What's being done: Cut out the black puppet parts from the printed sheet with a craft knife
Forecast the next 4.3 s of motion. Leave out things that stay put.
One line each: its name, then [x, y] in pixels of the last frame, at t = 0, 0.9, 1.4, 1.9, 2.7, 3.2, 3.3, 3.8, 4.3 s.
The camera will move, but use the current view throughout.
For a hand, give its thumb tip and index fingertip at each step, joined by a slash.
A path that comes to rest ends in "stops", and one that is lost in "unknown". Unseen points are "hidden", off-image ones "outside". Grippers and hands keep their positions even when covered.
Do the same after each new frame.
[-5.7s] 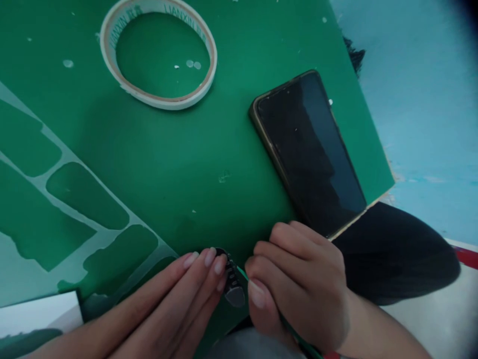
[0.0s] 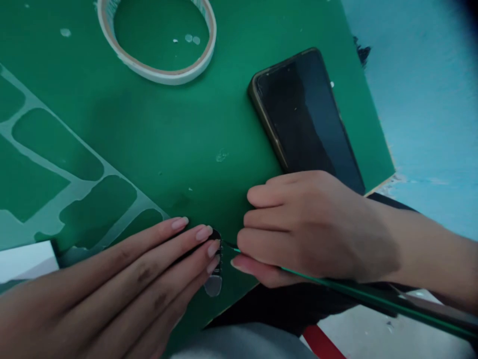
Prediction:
green craft knife: [358, 292] [373, 287] hidden hidden [310, 335] outside outside outside outside
small black paper puppet part with white back: hidden hidden hidden hidden [179, 310] [175, 305] [171, 307] [175, 296] [175, 302]
right hand: [233, 258]/[265, 251] [239, 248]/[268, 254] unknown

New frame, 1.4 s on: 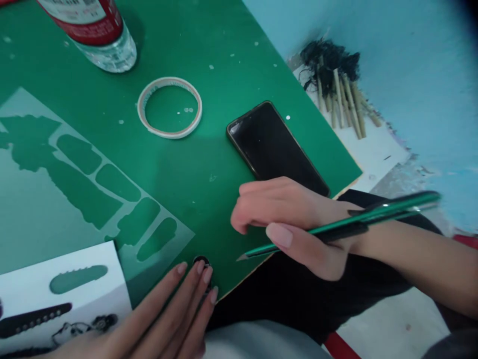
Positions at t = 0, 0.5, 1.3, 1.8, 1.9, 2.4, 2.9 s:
green craft knife: [344, 225] [356, 281] [269, 288] [265, 319] [267, 322] [263, 330] [259, 342]
small black paper puppet part with white back: hidden [185, 281] [188, 270] [186, 274] [184, 274] [187, 271] [187, 275]
right hand: [260, 231]/[255, 248] [245, 261]/[212, 244] [229, 289]/[232, 285] [239, 298]/[234, 289] [235, 295]/[220, 282] [236, 288]/[223, 292] [232, 285]/[228, 297]

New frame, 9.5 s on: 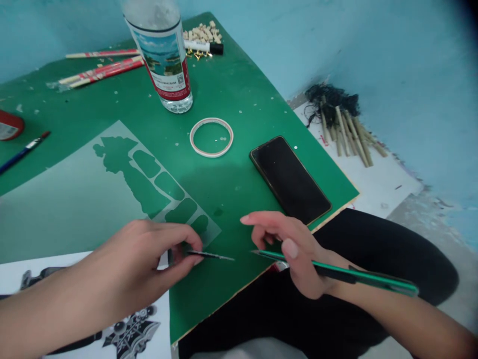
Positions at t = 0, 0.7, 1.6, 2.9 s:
green craft knife: [335, 271] [295, 323] [297, 316] [296, 316]
small black paper puppet part with white back: [209, 255] [231, 284] [233, 290] [236, 283]
left hand: [196, 253]/[197, 259] [227, 272]/[227, 287] [234, 297]/[216, 308] [231, 284]/[222, 311]
right hand: [280, 246]/[243, 229] [241, 277]/[238, 273] [237, 273]/[243, 281] [240, 269]/[243, 279]

